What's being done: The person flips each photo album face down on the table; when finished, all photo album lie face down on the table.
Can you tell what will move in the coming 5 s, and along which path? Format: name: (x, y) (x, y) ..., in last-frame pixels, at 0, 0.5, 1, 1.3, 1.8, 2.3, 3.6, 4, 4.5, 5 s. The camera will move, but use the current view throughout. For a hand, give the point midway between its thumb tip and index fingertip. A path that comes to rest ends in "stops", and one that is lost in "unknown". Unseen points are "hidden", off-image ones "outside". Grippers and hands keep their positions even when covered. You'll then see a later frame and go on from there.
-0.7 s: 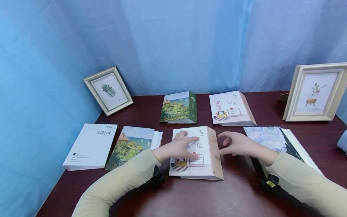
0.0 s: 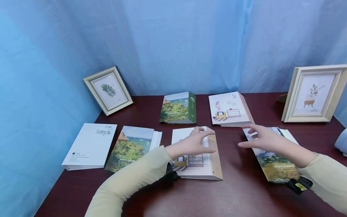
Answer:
photo album with wheat field and cypress painting: (278, 156) (278, 156) (278, 156) (278, 156) (283, 154) (283, 154) (268, 148) (259, 143) (252, 138) (247, 136)
left hand: (218, 140) (226, 134) (243, 138) (253, 137) (258, 137) (263, 141) (252, 127) (248, 122) (245, 119) (245, 118)
right hand: (241, 135) (266, 142) (275, 145) (277, 145) (277, 146) (277, 146) (267, 139) (262, 135) (256, 132) (252, 130)

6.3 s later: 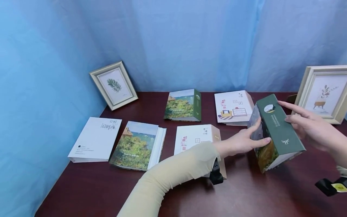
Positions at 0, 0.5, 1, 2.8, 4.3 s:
photo album with wheat field and cypress painting: (274, 133) (278, 140) (277, 148) (273, 151) (273, 149)
left hand: (266, 127) (268, 137) (262, 149) (258, 143) (182, 117)
right hand: (283, 107) (296, 118) unknown

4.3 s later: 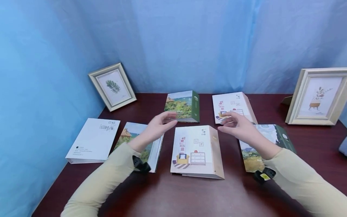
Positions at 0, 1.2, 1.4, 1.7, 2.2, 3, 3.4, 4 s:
green photo album with seaside painting: (138, 145) (138, 145) (138, 145) (138, 145) (138, 145) (137, 146) (137, 145) (131, 141)
left hand: (180, 118) (134, 133) (135, 134) (136, 134) (135, 133) (131, 132) (131, 129) (126, 124)
right hand: (221, 121) (167, 123) (162, 128) (157, 131) (152, 135) (153, 136) (153, 135) (148, 135)

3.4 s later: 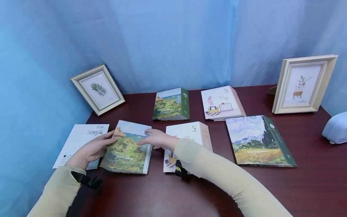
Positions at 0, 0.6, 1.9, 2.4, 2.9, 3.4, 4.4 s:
green photo album with seaside painting: (127, 148) (121, 144) (134, 137) (138, 136) (147, 136) (145, 139) (135, 146)
left hand: (120, 132) (115, 127) (127, 123) (132, 121) (142, 125) (142, 128) (139, 136)
right hand: (143, 136) (139, 137) (140, 124) (144, 120) (149, 119) (151, 124) (151, 139)

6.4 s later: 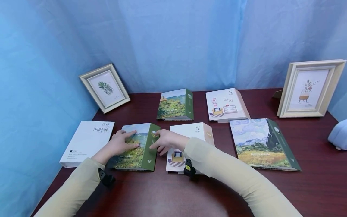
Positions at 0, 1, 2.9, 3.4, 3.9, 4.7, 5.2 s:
white photo album with black lettering: (88, 143) (90, 143) (90, 143) (91, 143) (93, 144) (94, 136) (101, 132)
left hand: (141, 137) (89, 134) (79, 145) unknown
right hand: (155, 140) (149, 137) (113, 135) (111, 136) (110, 137) (114, 132) (118, 124)

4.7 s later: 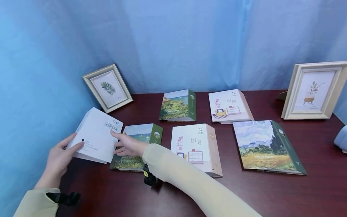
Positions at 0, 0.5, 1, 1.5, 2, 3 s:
white photo album with black lettering: (97, 136) (104, 132) (110, 131) (115, 133) (115, 136) hidden
left hand: (83, 137) (97, 135) (111, 143) (113, 147) (114, 151) unknown
right hand: (117, 132) (121, 124) (124, 123) (129, 125) (131, 125) unknown

